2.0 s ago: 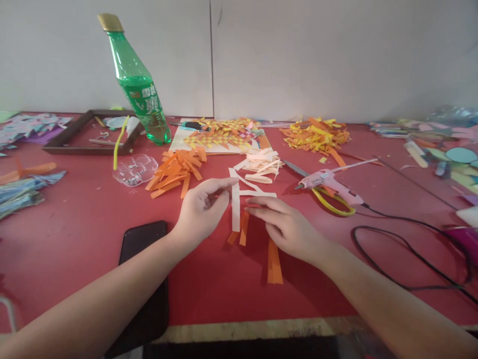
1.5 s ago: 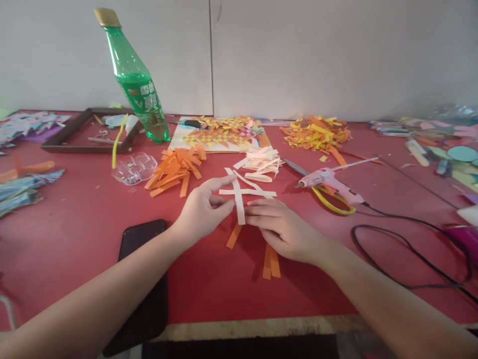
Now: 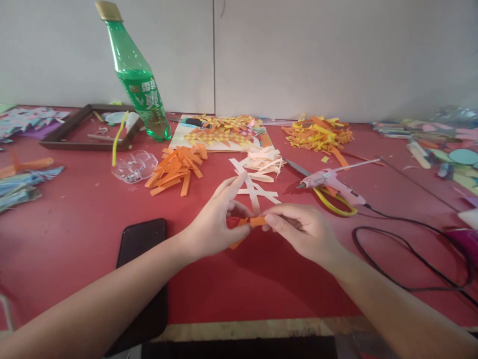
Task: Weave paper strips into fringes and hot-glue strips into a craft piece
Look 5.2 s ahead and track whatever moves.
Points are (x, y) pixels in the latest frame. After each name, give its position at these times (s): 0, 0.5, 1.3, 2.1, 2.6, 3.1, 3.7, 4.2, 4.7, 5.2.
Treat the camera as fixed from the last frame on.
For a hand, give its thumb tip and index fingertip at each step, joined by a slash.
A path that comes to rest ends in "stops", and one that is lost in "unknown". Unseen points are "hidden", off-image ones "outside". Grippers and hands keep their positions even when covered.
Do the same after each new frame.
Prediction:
pale pink paper strip: (250, 187) (248, 186) (249, 181) (248, 181) (240, 183) (245, 185) (241, 182) (243, 201) (248, 207) (246, 209)
orange paper strip: (238, 235) (238, 235) (238, 235) (244, 231) (249, 239) stops
long orange paper strip: (258, 221) (266, 231) (259, 227) (253, 232) (255, 231) (256, 232) (256, 232) (256, 232) (255, 232) (254, 226)
orange paper strip: hidden hidden (282, 210) hidden hidden (294, 219) (276, 231) (273, 240) stops
left hand: (251, 226)/(250, 168) (254, 222)/(246, 167) (235, 223)/(258, 179) (245, 225)/(255, 179) (235, 213)/(245, 174) (241, 213)/(250, 178) (238, 206)/(244, 175) (247, 210)/(242, 179) (247, 227)/(253, 188) (243, 223)/(257, 194)
right hand: (266, 215)/(261, 224) (258, 245)/(255, 208) (263, 217)/(275, 199) (256, 223)/(251, 220) (260, 222)/(246, 221) (289, 209)/(280, 212) (275, 224)/(274, 227) (268, 240)/(271, 232) (257, 237)/(255, 223) (256, 233)/(255, 219)

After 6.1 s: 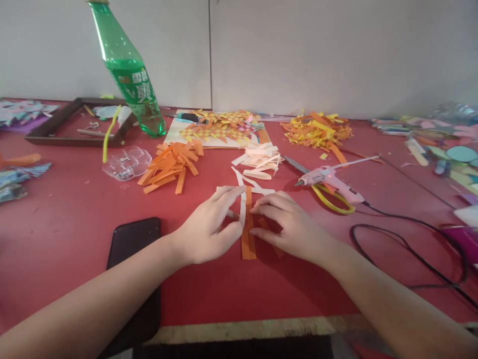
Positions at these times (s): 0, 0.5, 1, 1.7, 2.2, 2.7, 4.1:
pale pink paper strip: (243, 208) (242, 207) (243, 208) (243, 207) (243, 209) (243, 210) (240, 194)
orange paper strip: (272, 238) (272, 238) (271, 237) (271, 237) (271, 237) (268, 239) (260, 238)
left hand: (239, 223)/(251, 192) (241, 223)/(248, 191) (240, 224)/(251, 193) (239, 224)/(249, 192) (239, 225)/(250, 191) (238, 225)/(253, 192) (240, 199)/(243, 177)
right hand: (253, 228)/(252, 216) (265, 228)/(261, 221) (266, 221)/(264, 222) (303, 186)/(300, 187) (288, 202)/(285, 198) (266, 231)/(266, 226) (334, 185)/(341, 194)

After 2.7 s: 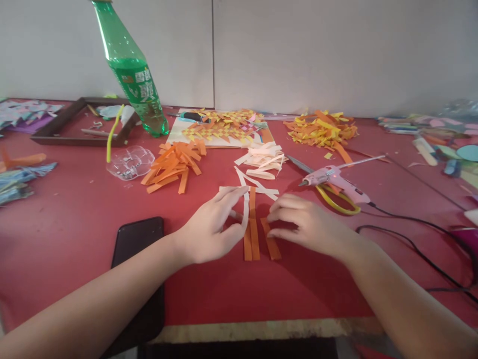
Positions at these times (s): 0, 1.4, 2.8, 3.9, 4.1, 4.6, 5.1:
pale pink paper strip: (246, 210) (243, 194) (237, 176) (242, 168) stops
pink hot glue gun: (332, 177) (331, 177) hidden (306, 224) (306, 224) (311, 223) (306, 224)
left hand: (242, 226)/(257, 192) (244, 200)/(246, 178) (234, 200)/(243, 171) (234, 201)/(255, 179) (236, 201)/(255, 181) (236, 201)/(256, 179) (234, 201)/(252, 178)
right hand: (269, 232)/(269, 226) (339, 185)/(347, 194) unknown

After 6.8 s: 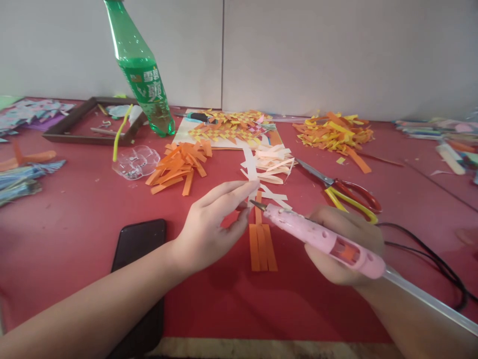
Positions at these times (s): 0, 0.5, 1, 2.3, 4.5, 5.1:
pale pink paper strip: (252, 173) (251, 173) (253, 177) (254, 177) (243, 181) (244, 180)
long orange paper strip: (261, 231) (261, 231) (261, 231) (261, 231) (261, 231) (267, 239)
pink hot glue gun: (323, 237) (323, 237) (323, 237) (325, 241) (337, 181) (333, 184)
left hand: (241, 207)/(263, 185) (242, 206)/(263, 184) (242, 208)/(265, 187) (243, 209)/(265, 189) (237, 203)/(254, 170) (238, 203)/(253, 171)
right hand: (318, 228)/(321, 239) (319, 227)/(325, 242) (317, 225)/(322, 241) (315, 231)/(321, 243) (337, 183)/(345, 189) (257, 237)/(260, 238)

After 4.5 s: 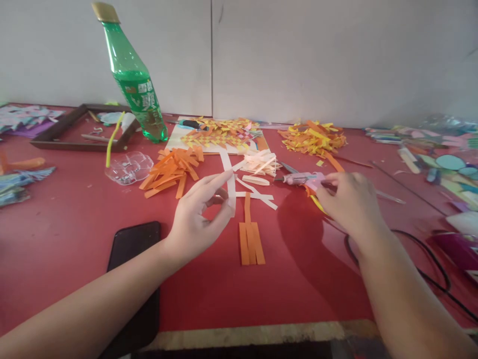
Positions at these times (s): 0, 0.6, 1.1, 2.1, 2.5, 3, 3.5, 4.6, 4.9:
pale pink paper strip: (231, 182) (232, 181) (234, 193) (251, 210) (251, 211) (250, 209) (248, 205) (251, 209) (252, 208)
orange paper strip: (243, 243) (246, 248) (267, 233) (258, 221) stops
left hand: (226, 203)/(239, 172) (228, 202)/(239, 173) (234, 204)/(240, 176) (242, 225)/(259, 203) (245, 226)/(258, 198) (251, 226)/(254, 191) (250, 225)/(253, 189) (244, 221)/(262, 199) (241, 221)/(263, 204)
right hand: (315, 183)/(321, 188) (246, 234)/(248, 235) (267, 214)/(275, 210) (263, 221)/(263, 211) (265, 223)/(267, 208) (260, 226)/(264, 213) (258, 226)/(258, 217) (257, 224)/(257, 227) (255, 223)/(261, 222)

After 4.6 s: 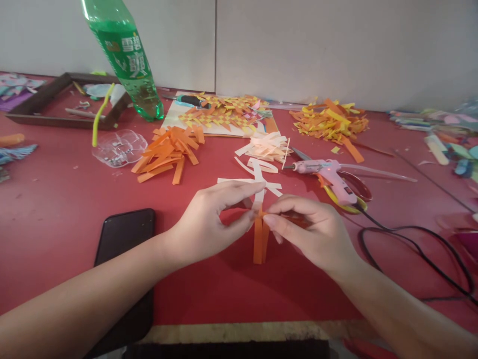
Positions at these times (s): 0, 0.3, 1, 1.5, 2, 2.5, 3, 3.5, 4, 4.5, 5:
pale pink paper strip: (258, 199) (260, 198) (265, 194) (266, 195) (266, 195) (269, 198) (269, 198) (272, 202) (268, 206) stops
left hand: (250, 213)/(273, 188) (245, 212)/(274, 194) (252, 216)/(279, 201) (254, 218)/(275, 201) (254, 217)/(277, 205) (254, 220)/(273, 204) (253, 221)/(277, 207) (264, 221)/(260, 172) (261, 221)/(264, 179) (263, 225)/(264, 188) (266, 222)/(261, 193)
right hand: (264, 216)/(264, 219) (263, 215)/(269, 213) (263, 217)/(270, 216) (266, 216)/(270, 216) (263, 218)/(270, 219) (266, 219)/(272, 225) (265, 219)/(269, 222) (267, 219)/(267, 224) (269, 221)/(270, 230) (271, 220)/(270, 231) (269, 223)/(268, 234)

